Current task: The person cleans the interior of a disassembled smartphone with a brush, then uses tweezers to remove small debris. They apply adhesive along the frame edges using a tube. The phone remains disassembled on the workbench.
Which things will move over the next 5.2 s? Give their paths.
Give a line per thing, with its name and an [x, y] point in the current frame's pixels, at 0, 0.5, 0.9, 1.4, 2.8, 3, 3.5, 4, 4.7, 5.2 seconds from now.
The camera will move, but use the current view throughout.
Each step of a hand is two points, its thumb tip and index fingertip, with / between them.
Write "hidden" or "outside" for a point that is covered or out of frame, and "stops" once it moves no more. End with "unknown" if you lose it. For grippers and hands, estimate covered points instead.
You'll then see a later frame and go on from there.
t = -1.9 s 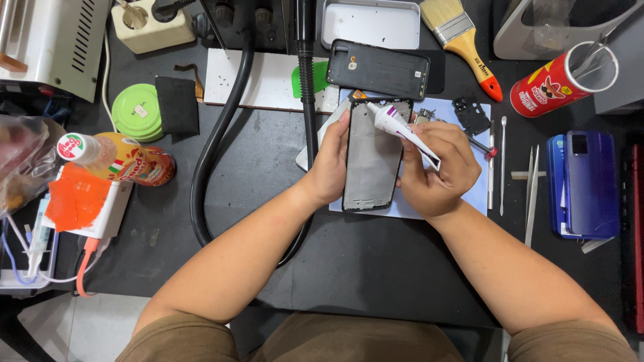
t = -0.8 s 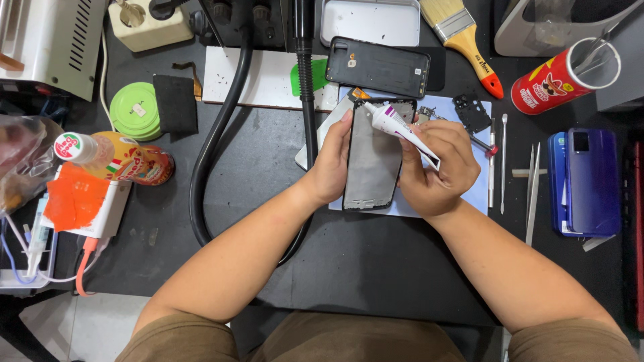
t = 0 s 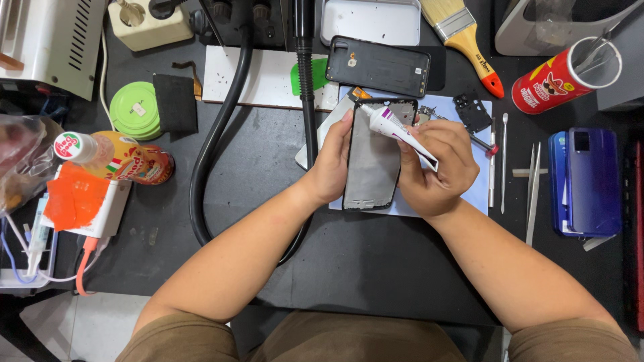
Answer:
white and purple adhesive tube: [399, 134] [396, 135] [394, 136] [393, 138] [390, 143] [387, 144] [386, 145] [387, 148] stops
right hand: [397, 134]/[410, 133] [393, 136]/[406, 135] [393, 137]/[404, 136] [392, 138]/[404, 137] [389, 142]/[400, 141] [387, 142]/[399, 143] [384, 144]/[397, 143] [385, 146]/[395, 144] stops

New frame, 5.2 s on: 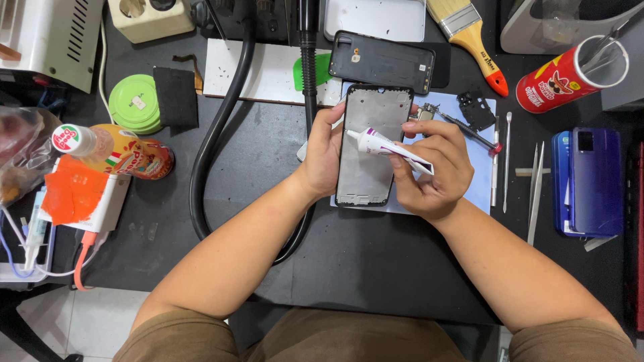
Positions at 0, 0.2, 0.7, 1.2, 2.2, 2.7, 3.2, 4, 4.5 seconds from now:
white and purple adhesive tube: [389, 149] [389, 149] [388, 151] [386, 156] [383, 161] [383, 163] [382, 165] [380, 168] [378, 170]
left hand: [341, 103]/[402, 106] [340, 104]/[401, 105] [338, 101]/[402, 106] [336, 98]/[402, 104] [332, 95]/[402, 100] [332, 95]/[400, 100] stops
right hand: [389, 147]/[398, 144] [389, 149]/[397, 146] [389, 152]/[395, 148] [387, 155]/[394, 152] [384, 160]/[392, 158] [385, 163]/[394, 159] [384, 164]/[392, 160] [381, 168]/[389, 164] [381, 169]/[389, 165]

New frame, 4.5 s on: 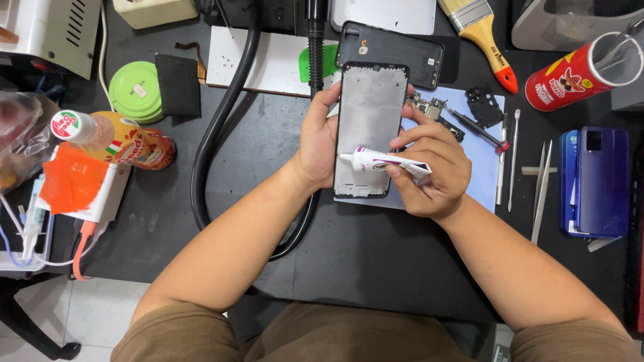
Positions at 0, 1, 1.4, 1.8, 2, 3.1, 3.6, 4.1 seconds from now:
black-edged gray phone frame: [368, 131] [364, 114] [366, 114] [370, 116] stops
white and purple adhesive tube: [384, 162] [391, 141] [384, 148] [388, 147] [387, 149] [386, 153] stops
left hand: [336, 82]/[406, 88] [332, 74]/[395, 74] [336, 76]/[399, 79] [341, 76]/[402, 80] stops
right hand: [387, 161]/[395, 157] [389, 145]/[400, 132] [383, 152]/[390, 142] [388, 151]/[392, 142] [388, 151]/[394, 142] [387, 153]/[394, 148] stops

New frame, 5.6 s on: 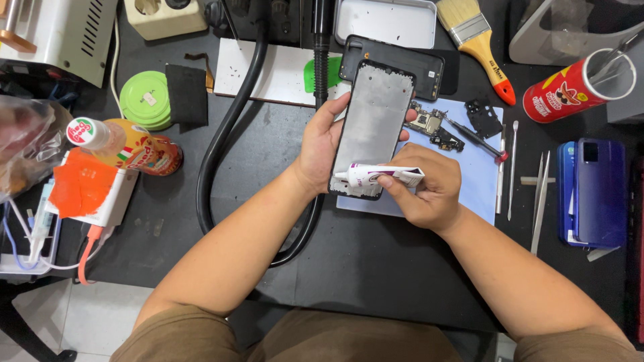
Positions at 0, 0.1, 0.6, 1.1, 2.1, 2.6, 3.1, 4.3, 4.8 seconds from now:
black-edged gray phone frame: [370, 130] [370, 131] [370, 131] [371, 130] [370, 131] [369, 130] [365, 124] [365, 144] [373, 152]
white and purple adhesive tube: [378, 177] [378, 178] [377, 179] [375, 180] [375, 186] [380, 185] [435, 134] [431, 117] [427, 126]
left hand: [346, 91]/[405, 96] [345, 93]/[404, 97] [345, 92]/[403, 98] [344, 92]/[403, 100] [345, 93]/[404, 100] [347, 93]/[404, 99] [336, 83]/[398, 94] [321, 91]/[389, 96] [338, 99]/[398, 111]
right hand: [381, 175]/[385, 172] [382, 176]/[386, 171] [381, 176]/[382, 171] [379, 178]/[381, 174] [379, 182]/[384, 179] [382, 183]/[388, 182] [435, 139]/[431, 136] [426, 121]/[420, 122] [418, 126]/[419, 126]

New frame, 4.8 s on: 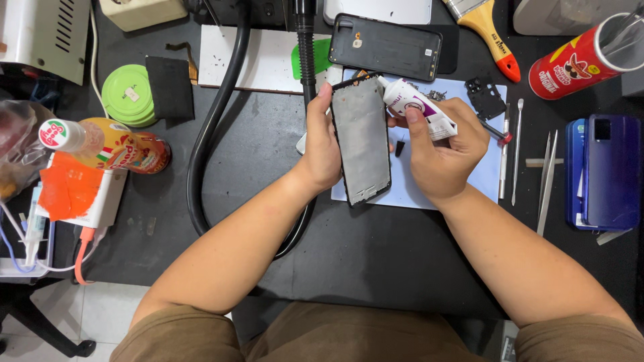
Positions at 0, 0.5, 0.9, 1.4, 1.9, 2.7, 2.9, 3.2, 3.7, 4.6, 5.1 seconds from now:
black-edged gray phone frame: [362, 139] [363, 138] [362, 139] [354, 132] [327, 122] [308, 147] [306, 151] [308, 152] [307, 155] [413, 80] [394, 99]
white and purple adhesive tube: [419, 108] [419, 107] [420, 108] [445, 100] [483, 116] [463, 108] [421, 108] [353, 113] [338, 116] [527, 15] [510, 54]
left hand: [322, 83]/[389, 93] [324, 84]/[388, 96] [323, 84]/[387, 96] [303, 80]/[376, 75] [254, 87]/[340, 55] [222, 124]/[292, 79] [219, 133]/[285, 90] [228, 141]/[287, 97] [227, 142]/[292, 95] [314, 13]/outside [294, 33]/outside
right hand: [409, 109]/[411, 109] [410, 109]/[415, 107] [411, 108]/[418, 111] [437, 104]/[440, 102] [480, 140]/[480, 111] [475, 128]/[491, 105] [425, 127]/[431, 95] [364, 124]/[369, 108] [337, 124]/[347, 94] [497, 29]/[540, 5] [490, 56]/[537, 30]

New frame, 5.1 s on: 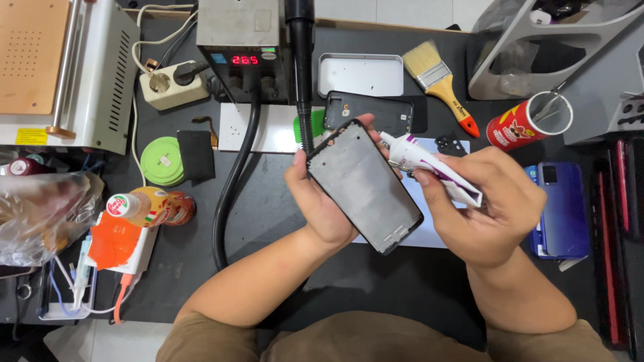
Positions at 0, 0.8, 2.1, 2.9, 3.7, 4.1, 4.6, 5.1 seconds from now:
black-edged gray phone frame: [364, 186] [372, 197] [360, 192] [354, 190] [349, 185] [344, 183] [339, 180] [331, 173]
white and purple adhesive tube: [429, 167] [410, 170] [401, 177] [397, 178] [394, 180] stops
left hand: [293, 148]/[366, 117] [309, 158]/[378, 133] [297, 168]/[353, 134] [293, 169]/[348, 136] [284, 166]/[337, 129] [278, 166]/[334, 130] [272, 166]/[326, 128] [263, 161]/[317, 121]
right hand: [418, 166]/[440, 155] [404, 172]/[423, 161] [395, 180]/[413, 171] [392, 182]/[410, 174] [390, 183]/[405, 175] stops

